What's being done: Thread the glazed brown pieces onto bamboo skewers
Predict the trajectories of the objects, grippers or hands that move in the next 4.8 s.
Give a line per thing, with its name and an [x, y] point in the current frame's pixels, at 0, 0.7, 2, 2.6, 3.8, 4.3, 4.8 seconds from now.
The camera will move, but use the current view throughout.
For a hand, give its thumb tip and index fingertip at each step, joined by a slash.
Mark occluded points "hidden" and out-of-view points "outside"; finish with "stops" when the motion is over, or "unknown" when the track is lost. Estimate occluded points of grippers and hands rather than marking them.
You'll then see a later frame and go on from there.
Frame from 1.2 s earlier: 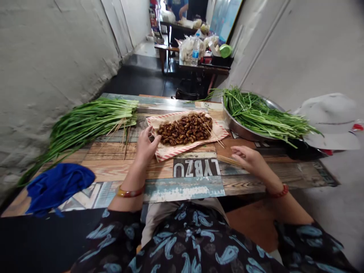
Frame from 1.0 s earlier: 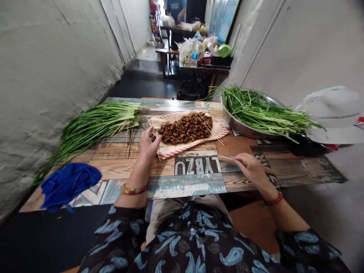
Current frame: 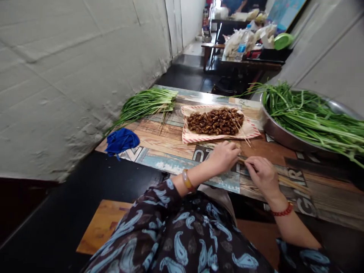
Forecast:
bamboo skewer: hidden hidden [207, 140] [218, 130] [215, 136] stops
left hand: [239, 158]/[238, 155] [243, 164]/[237, 163] [188, 137]/[190, 138] [192, 119]/[192, 121] [199, 122]/[199, 117] [199, 118]/[199, 118] [197, 117]/[198, 117]
right hand: [247, 164]/[246, 164] [247, 163]/[243, 163] [211, 144]/[202, 140] [217, 129]/[212, 127] [213, 135]/[209, 135] stops

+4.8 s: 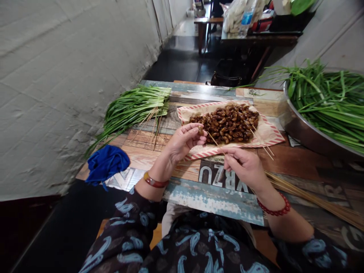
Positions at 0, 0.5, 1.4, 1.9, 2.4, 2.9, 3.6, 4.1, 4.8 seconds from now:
glazed brown piece: [201, 131] [201, 131] [203, 131] [205, 133] [207, 134] [207, 137] stops
left hand: [201, 130]/[202, 128] [203, 130]/[202, 129] [203, 131]/[203, 129] [205, 132]/[204, 129] [207, 136]/[207, 131] [207, 134]/[209, 132] [209, 136]/[210, 132] [209, 136]/[210, 132] [206, 134]/[209, 129]
right hand: [226, 157]/[217, 152] [223, 159]/[213, 153] [223, 158]/[215, 151] [223, 157]/[214, 150] [223, 157]/[214, 150] [222, 157]/[213, 151] [220, 157]/[211, 150] [219, 156]/[210, 149] [219, 154]/[211, 148]

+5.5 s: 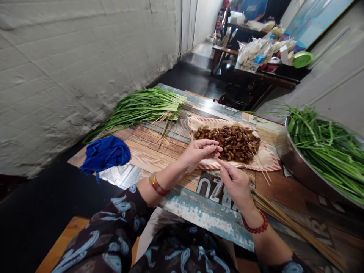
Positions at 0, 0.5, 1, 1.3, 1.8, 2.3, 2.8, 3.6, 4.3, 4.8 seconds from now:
bamboo skewer: [221, 166] [222, 168] [224, 164] [233, 161] [233, 160] [231, 162] [224, 166] stops
glazed brown piece: [216, 151] [217, 152] [222, 154] [231, 150] [230, 152] [228, 154] [220, 157] [218, 159] stops
left hand: [218, 148]/[219, 145] [219, 147]/[220, 145] [222, 151]/[224, 147] [208, 137]/[209, 136] [208, 155]/[211, 151] [211, 141]/[212, 139] [211, 139]/[213, 134] [212, 138]/[215, 136] [211, 140]/[211, 136] [211, 141]/[211, 136]
right hand: [222, 168]/[215, 160] [222, 167]/[217, 164] [224, 164]/[221, 166] [234, 160]/[230, 161] [233, 162]/[229, 162] [232, 163]/[227, 164] [224, 168]/[219, 169] stops

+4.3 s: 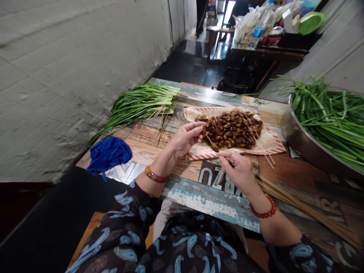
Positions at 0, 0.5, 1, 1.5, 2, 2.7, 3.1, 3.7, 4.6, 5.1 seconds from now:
glazed brown piece: [204, 131] [204, 130] [205, 131] [209, 133] [211, 133] [211, 135] [211, 136] [212, 136] [212, 138] [215, 142]
left hand: [205, 129]/[206, 125] [205, 130]/[206, 125] [207, 131]/[207, 125] [211, 133]/[211, 128] [211, 132]/[215, 130] [211, 133]/[213, 127] [213, 134]/[214, 130] [213, 134]/[215, 130] [213, 135]/[215, 132] [216, 138]/[218, 136]
right hand: [221, 157]/[217, 159] [221, 157]/[218, 159] [221, 156]/[217, 158] [220, 155]/[217, 157] [222, 155]/[218, 156] [222, 156]/[216, 156] [222, 156]/[217, 155] [221, 154]/[218, 155] [219, 153]/[218, 156] [220, 153]/[224, 155]

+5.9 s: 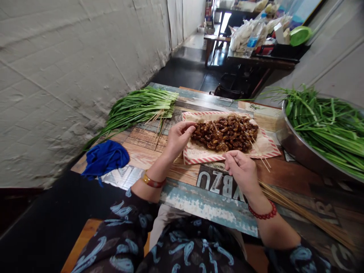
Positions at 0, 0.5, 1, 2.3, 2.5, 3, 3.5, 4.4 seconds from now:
bamboo skewer: [226, 154] [228, 153] [227, 154] [223, 156] [222, 155] [222, 156] [219, 159] [219, 160]
glazed brown piece: [222, 146] [224, 146] [222, 147] [218, 150] [218, 149] [218, 150] [215, 152] [215, 153]
glazed brown piece: [219, 138] [219, 137] [218, 138] [212, 140] [212, 141] [212, 141] [209, 143] [209, 144]
left hand: [196, 128]/[197, 125] [205, 138]/[207, 136] [208, 143]/[208, 142] [202, 132]/[207, 128] [204, 135]/[209, 128] [205, 134]/[205, 135] [202, 132]/[203, 126] [198, 129]/[200, 125]
right hand: [226, 155]/[224, 159] [227, 154]/[225, 158] [226, 155]/[224, 158] [222, 158]/[220, 161] [221, 158]/[219, 161] [222, 158]/[219, 161] [219, 161]/[217, 164] [220, 162]/[217, 165]

